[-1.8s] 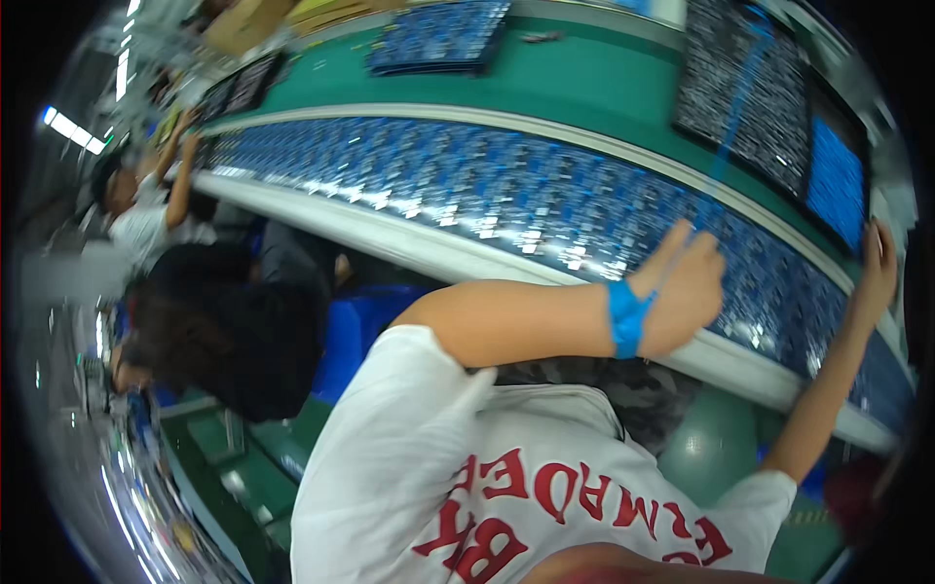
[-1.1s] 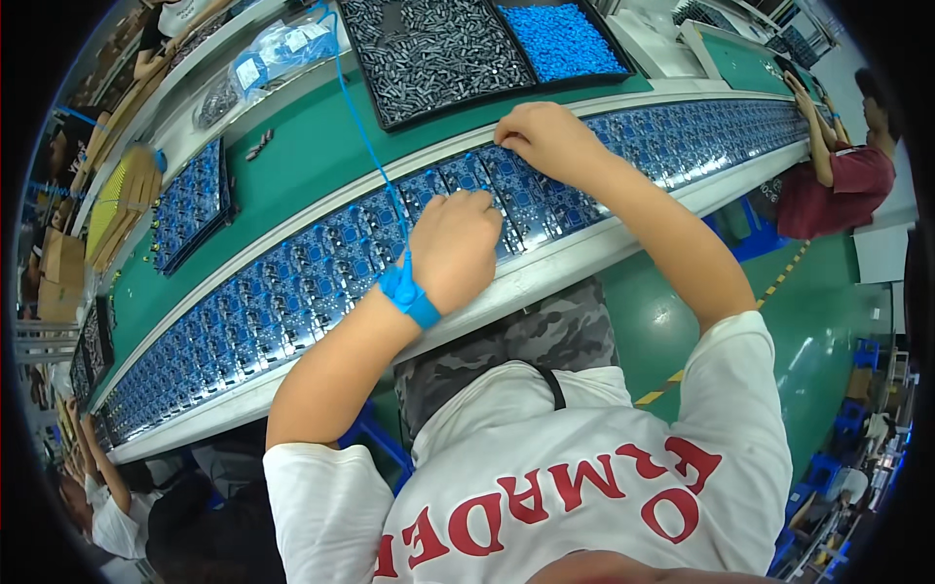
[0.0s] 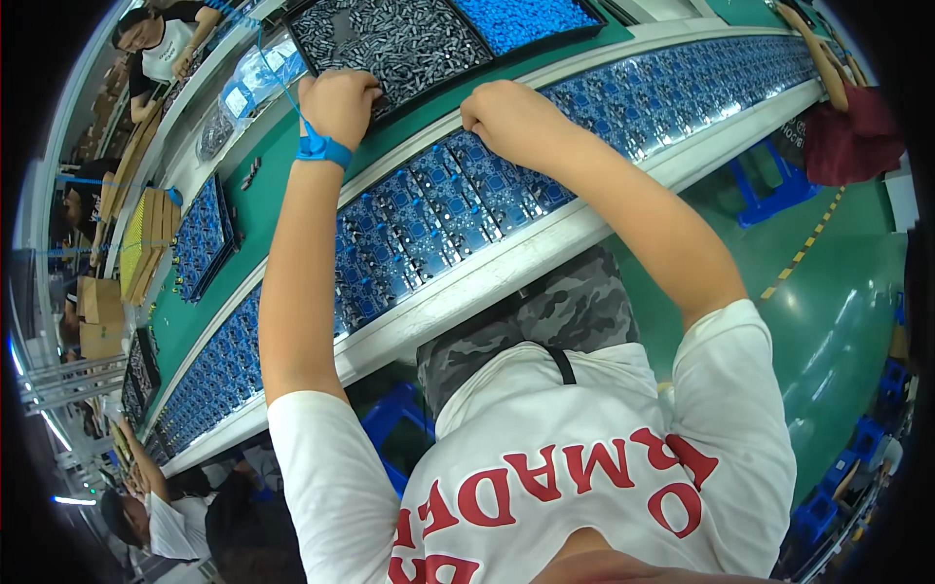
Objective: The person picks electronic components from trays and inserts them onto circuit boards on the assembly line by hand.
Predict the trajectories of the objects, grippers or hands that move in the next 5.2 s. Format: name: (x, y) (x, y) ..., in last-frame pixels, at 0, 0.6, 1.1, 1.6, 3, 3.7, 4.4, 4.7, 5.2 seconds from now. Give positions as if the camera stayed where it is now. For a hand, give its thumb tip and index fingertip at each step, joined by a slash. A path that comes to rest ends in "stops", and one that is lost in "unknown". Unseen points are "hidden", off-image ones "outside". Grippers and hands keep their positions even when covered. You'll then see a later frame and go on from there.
small black capacitor: (377, 89) (420, 107) (447, 145) (461, 162) hidden hidden hidden hidden hidden
left hand: (372, 89)/(371, 84) (411, 109)/(415, 97) (439, 148)/(447, 136) (451, 161)/(460, 157) (485, 141)/(491, 143) (482, 138)/(489, 137) (467, 150)/(476, 151) (465, 150)/(477, 155) (459, 154)/(470, 153)
right hand: (481, 122)/(478, 123) (483, 128)/(480, 130) (479, 127)/(475, 124) (477, 124)/(478, 126) outside (536, 58)/(526, 51) (503, 140)/(499, 140) stops

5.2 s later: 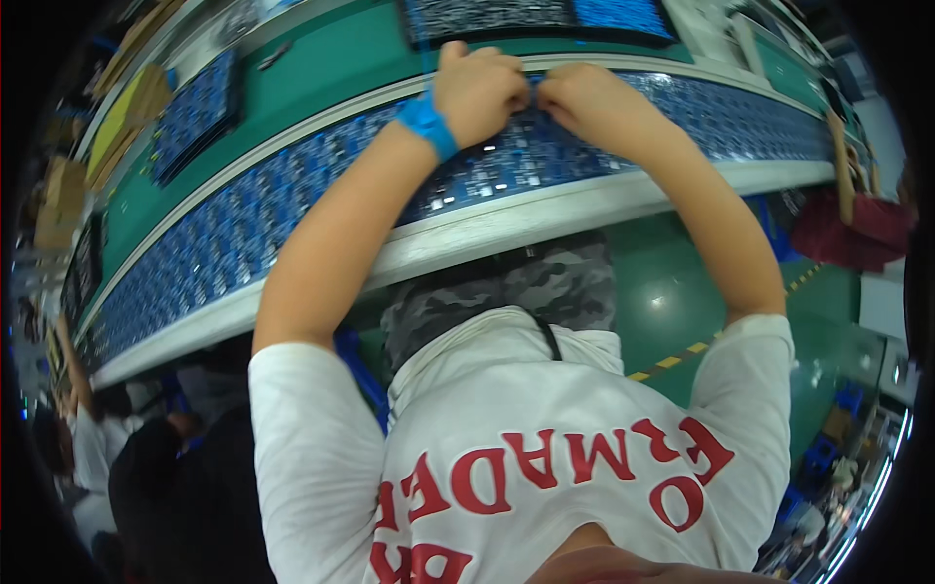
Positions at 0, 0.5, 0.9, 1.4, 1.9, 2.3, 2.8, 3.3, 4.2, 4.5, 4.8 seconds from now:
small black capacitor: hidden hidden hidden hidden (482, 116) (519, 139) (519, 134) (521, 134) hidden hidden hidden
left hand: (509, 101)/(519, 105) (530, 84)/(551, 83) (476, 5)/(474, 1) (513, 10)/(519, 4) (471, 118)/(480, 107) (503, 136)/(519, 125) (506, 134)/(524, 136) (513, 133)/(527, 136) (541, 134)/(547, 145) (549, 140)/(558, 149) (547, 142)/(557, 151)
right hand: (555, 106)/(549, 100) (576, 106)/(572, 101) (576, 106)/(568, 98) (581, 107)/(574, 99) (557, 107)/(555, 104) (551, 105)/(551, 105) (560, 108)/(559, 108) (558, 111)/(555, 113) (622, 6)/outside (637, 6)/(636, 4) outside

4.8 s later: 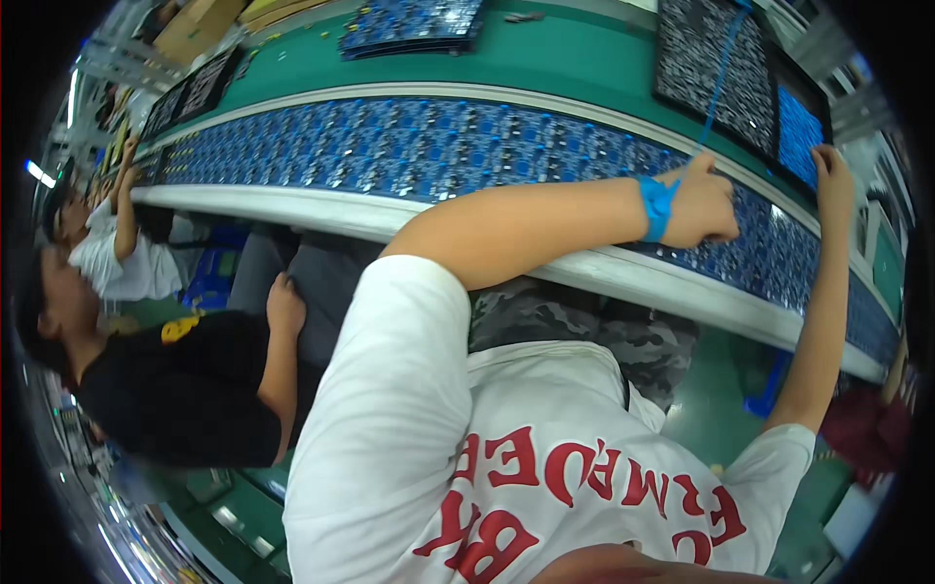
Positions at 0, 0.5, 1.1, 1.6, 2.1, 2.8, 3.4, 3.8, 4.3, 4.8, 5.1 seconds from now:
clear plastic bag: hidden hidden hidden hidden outside (213, 67) (174, 223) hidden hidden hidden hidden
left hand: (699, 228)/(703, 240) (692, 217)/(696, 234) (691, 216)/(695, 227) outside outside (187, 38)/(194, 12) (169, 172)/(176, 149) (185, 166)/(190, 146) (520, 189)/(526, 179) (448, 149)/(451, 138) (453, 169)/(460, 158)
right hand: (813, 147)/(815, 145) (730, 250)/(731, 237) (719, 239)/(717, 234) (723, 259)/(720, 251) (720, 274)/(713, 257) (721, 241)/(719, 236) (721, 236)/(721, 228) (713, 234)/(713, 227) (718, 235)/(718, 229) stops

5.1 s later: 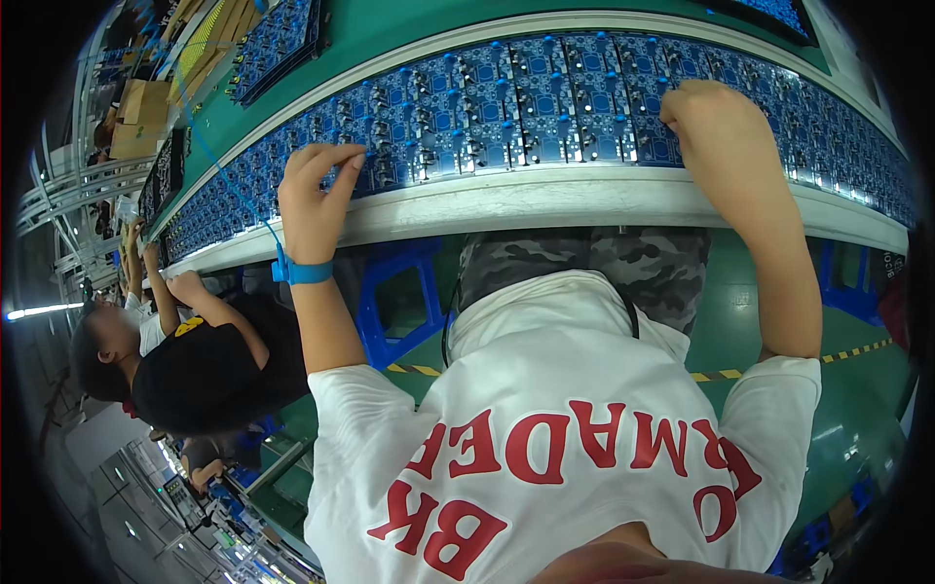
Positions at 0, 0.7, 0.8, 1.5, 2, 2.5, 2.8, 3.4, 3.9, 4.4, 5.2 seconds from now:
small black capacitor: hidden hidden hidden hidden hidden hidden hidden hidden (593, 7) (623, 147) (634, 147)
left hand: (356, 159)/(358, 147) (373, 156)/(375, 145) (365, 158)/(367, 150) (413, 176)/(420, 167) (408, 173)/(419, 164) (411, 176)/(424, 168) (427, 177)/(439, 166) outside outside (609, 141)/(626, 136) (613, 137)/(647, 146)

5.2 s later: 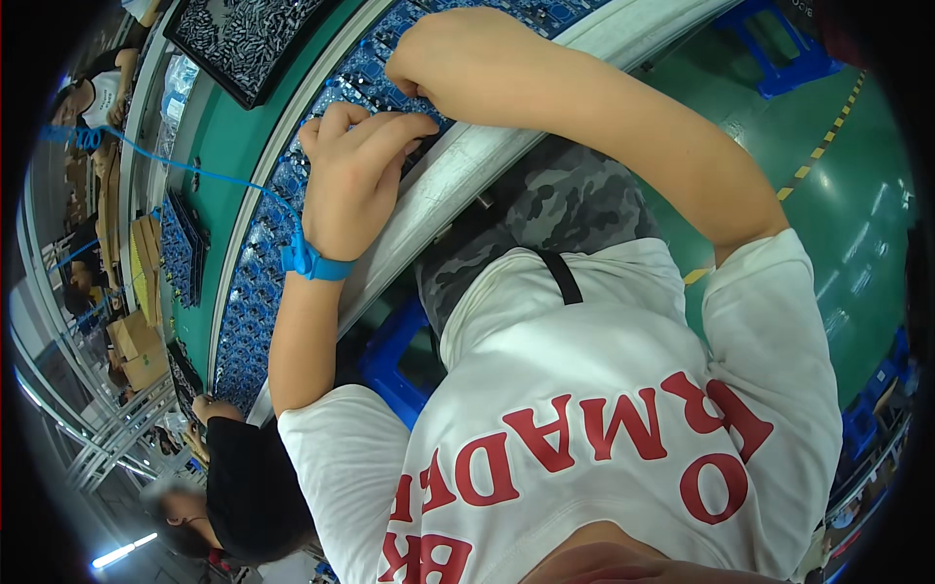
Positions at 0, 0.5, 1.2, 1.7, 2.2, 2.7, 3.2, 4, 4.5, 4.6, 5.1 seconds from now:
small black capacitor: hidden hidden hidden hidden hidden hidden hidden (279, 14) (283, 45) (296, 42) (363, 55)
small blue component: hidden hidden hidden outside (397, 7) hidden hidden hidden hidden hidden hidden
left hand: (404, 146)/(431, 127) (403, 151)/(425, 140) (407, 165)/(421, 164) (417, 156)/(431, 154) (428, 161)/(437, 152) (422, 164)/(439, 144) (426, 161)/(442, 143) (277, 22)/(271, 19) (270, 48)/(282, 29) (277, 55)/(287, 37) (353, 60)/(357, 41)
right hand: (424, 79)/(417, 76) (430, 90)/(429, 85) outside outside outside (410, 5)/(404, 7) (408, 7)/(402, 7) (406, 7)/(400, 6) (406, 4)/(400, 7) (407, 4)/(400, 7) (403, 7)/(392, 7)

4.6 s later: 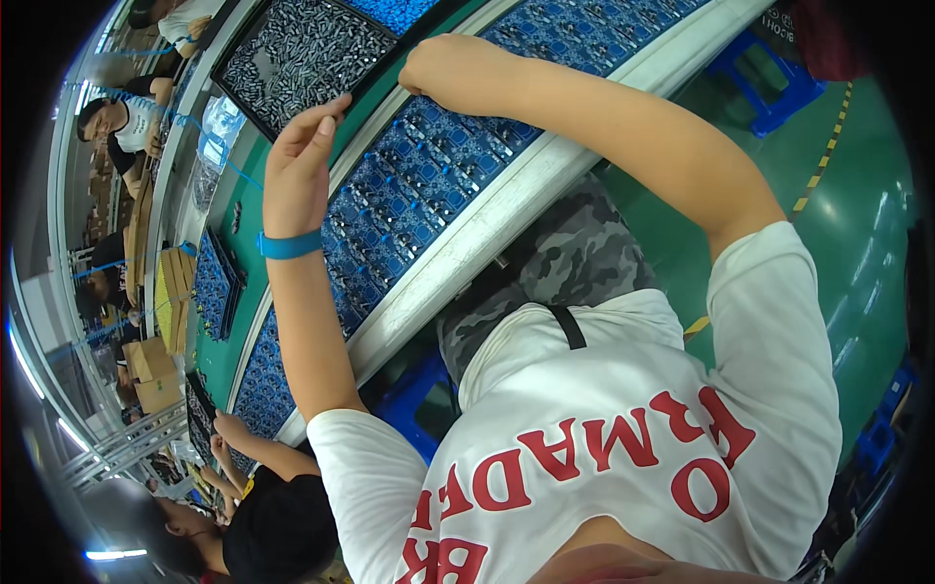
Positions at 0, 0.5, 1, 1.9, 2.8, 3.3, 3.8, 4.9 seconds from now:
small black capacitor: (340, 111) (398, 128) (421, 128) (431, 125) hidden hidden hidden hidden
left hand: (324, 121)/(332, 104) (390, 133)/(392, 115) (406, 130)/(421, 114) (419, 129)/(429, 118) (425, 124)/(436, 117) (373, 83)/(379, 69) (316, 81)/(312, 71) (439, 152)/(443, 142)
right hand: (434, 81)/(428, 84) (431, 83)/(421, 83) (420, 89)/(415, 85) outside (450, 105)/(448, 105) (454, 101)/(457, 105) stops

